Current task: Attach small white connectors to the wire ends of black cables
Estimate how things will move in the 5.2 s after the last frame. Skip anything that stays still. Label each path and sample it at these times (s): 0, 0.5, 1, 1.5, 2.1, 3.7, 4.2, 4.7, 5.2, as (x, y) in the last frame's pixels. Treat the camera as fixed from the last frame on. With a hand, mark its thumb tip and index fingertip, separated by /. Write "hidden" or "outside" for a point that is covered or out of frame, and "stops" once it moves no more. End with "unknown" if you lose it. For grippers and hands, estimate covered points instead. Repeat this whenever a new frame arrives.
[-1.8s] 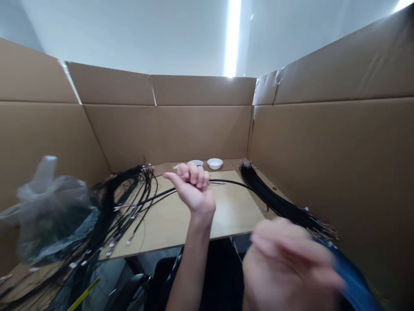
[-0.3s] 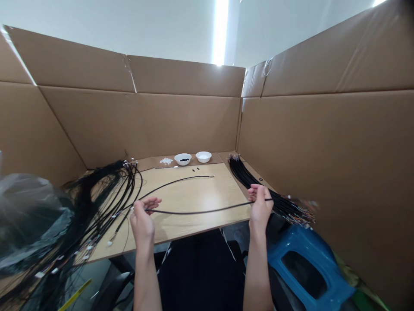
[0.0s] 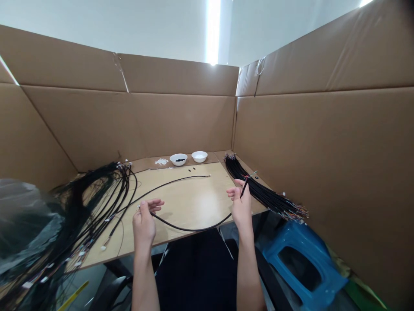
black cable with a white connector: (199, 230) (206, 239) (223, 228) hidden hidden (240, 233) (235, 225) (228, 218) (202, 196)
small black tube sleeve: (190, 170) (190, 170) (190, 170) (190, 170) (190, 170) hidden hidden (212, 195) hidden
left hand: (143, 197)/(159, 203) (151, 195)/(167, 202) (169, 196)/(183, 205) (195, 201)/(202, 196) (203, 199)/(216, 194) (198, 169)/(195, 165) (203, 155)/(200, 152) (219, 199)/(227, 190) (132, 166)/(132, 172)
right hand: (236, 186)/(234, 181) (237, 187)/(238, 185) (251, 199)/(251, 221) (214, 209)/(210, 217) (201, 208)/(200, 221) (230, 192)/(226, 198) (224, 194)/(223, 207) (221, 200)/(218, 211) (214, 206)/(212, 206)

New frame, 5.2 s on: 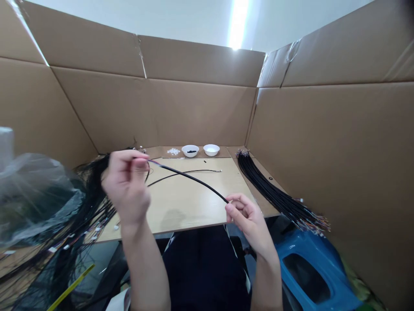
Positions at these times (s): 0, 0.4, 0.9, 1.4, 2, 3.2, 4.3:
black cable with a white connector: (215, 192) (230, 159) (271, 162) (264, 183) (265, 218) (258, 215) (253, 217)
left hand: (145, 152)/(145, 158) (60, 141)/(70, 147) (216, 227)/(217, 234) (207, 219)/(211, 226) (192, 221)/(197, 230) (211, 208)/(211, 205) (208, 210)/(196, 211)
right hand: (226, 203)/(223, 203) (243, 180)/(237, 196) (253, 170)/(246, 186) (254, 178)/(243, 189) (208, 232)/(207, 227) (215, 209)/(219, 222) (205, 210)/(207, 222)

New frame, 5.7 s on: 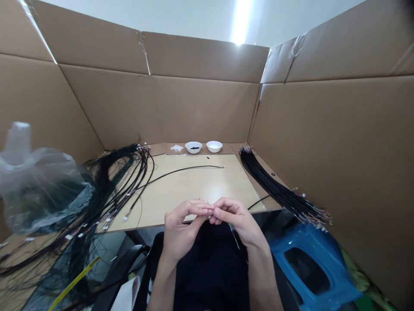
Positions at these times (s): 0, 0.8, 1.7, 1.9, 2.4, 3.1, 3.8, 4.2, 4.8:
small black tube sleeve: hidden hidden (201, 214) (201, 213) (201, 210) (200, 206) (213, 207) stops
left hand: (210, 212)/(208, 217) (208, 207)/(203, 213) (207, 212)/(210, 210) (207, 213)/(216, 209) (202, 210)/(212, 214) (204, 205)/(201, 205) (211, 210)/(209, 211) (210, 209)/(211, 210) (214, 210)/(211, 211)
right hand: (211, 210)/(209, 215) (208, 208)/(206, 213) (214, 210)/(217, 218) (212, 211)/(215, 221) (211, 212)/(212, 216) (223, 203)/(223, 212) (220, 208)/(221, 215) (221, 209)/(222, 217) (219, 209)/(221, 218)

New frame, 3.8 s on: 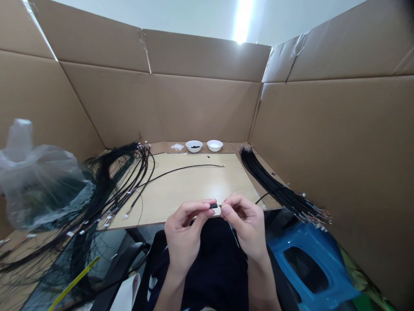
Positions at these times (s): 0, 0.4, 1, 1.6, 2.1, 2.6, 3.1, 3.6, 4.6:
black cable with a white connector: (260, 199) (260, 199) (260, 199) (260, 200) (265, 199) (263, 199) (258, 201) (263, 203) (271, 209)
small black tube sleeve: (213, 206) (215, 206) (215, 208) (212, 209) (215, 208) (219, 212) (212, 207) (210, 207) (206, 207)
left hand: (212, 208)/(210, 209) (211, 208)/(212, 209) (215, 209)/(212, 209) (212, 207)/(207, 211) (212, 207)/(213, 208) (217, 212)/(212, 206) (204, 201)/(188, 189) (203, 202)/(189, 187) (209, 208)/(198, 188)
right hand: (221, 206)/(222, 213) (221, 207)/(223, 215) (220, 207)/(222, 216) (217, 210)/(218, 218) (216, 213)/(217, 216) (213, 218)/(223, 197) (214, 212)/(213, 223) (213, 212)/(210, 215) (218, 207)/(219, 223)

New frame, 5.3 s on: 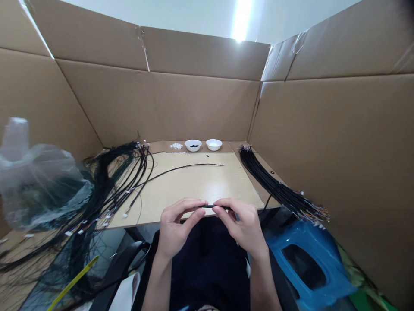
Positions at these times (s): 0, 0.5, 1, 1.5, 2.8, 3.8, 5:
black cable with a white connector: (267, 204) (270, 207) (263, 227) (265, 224) (265, 203) (272, 208) (275, 213)
small black tube sleeve: (207, 206) (207, 209) (205, 210) (205, 211) (210, 209) (215, 215) (215, 215)
left hand: (203, 209)/(206, 205) (201, 212)/(208, 212) (205, 214)/(210, 210) (204, 214)/(207, 212) (202, 213)/(208, 215) (211, 217)/(216, 222) (212, 215)/(214, 222)
right hand: (215, 207)/(213, 210) (215, 207)/(214, 216) (216, 205)/(218, 221) (216, 208)/(216, 221) (216, 211)/(215, 217) (221, 212)/(218, 223) (218, 212)/(223, 228)

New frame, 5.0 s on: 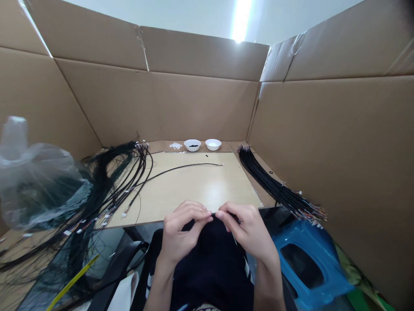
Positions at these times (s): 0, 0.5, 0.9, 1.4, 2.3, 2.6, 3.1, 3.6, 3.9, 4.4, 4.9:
black cable with a white connector: (273, 212) (272, 209) (272, 210) (276, 213) (274, 212) (272, 211) (268, 200) stops
left hand: (210, 214)/(213, 221) (210, 219)/(212, 220) (208, 217)/(207, 218) (209, 218)/(207, 219) (209, 217)/(211, 221) (207, 216)/(208, 212) (209, 210)/(208, 210) (209, 210)/(213, 209) (206, 210)/(211, 213) (207, 211)/(210, 209) (207, 209)/(209, 210)

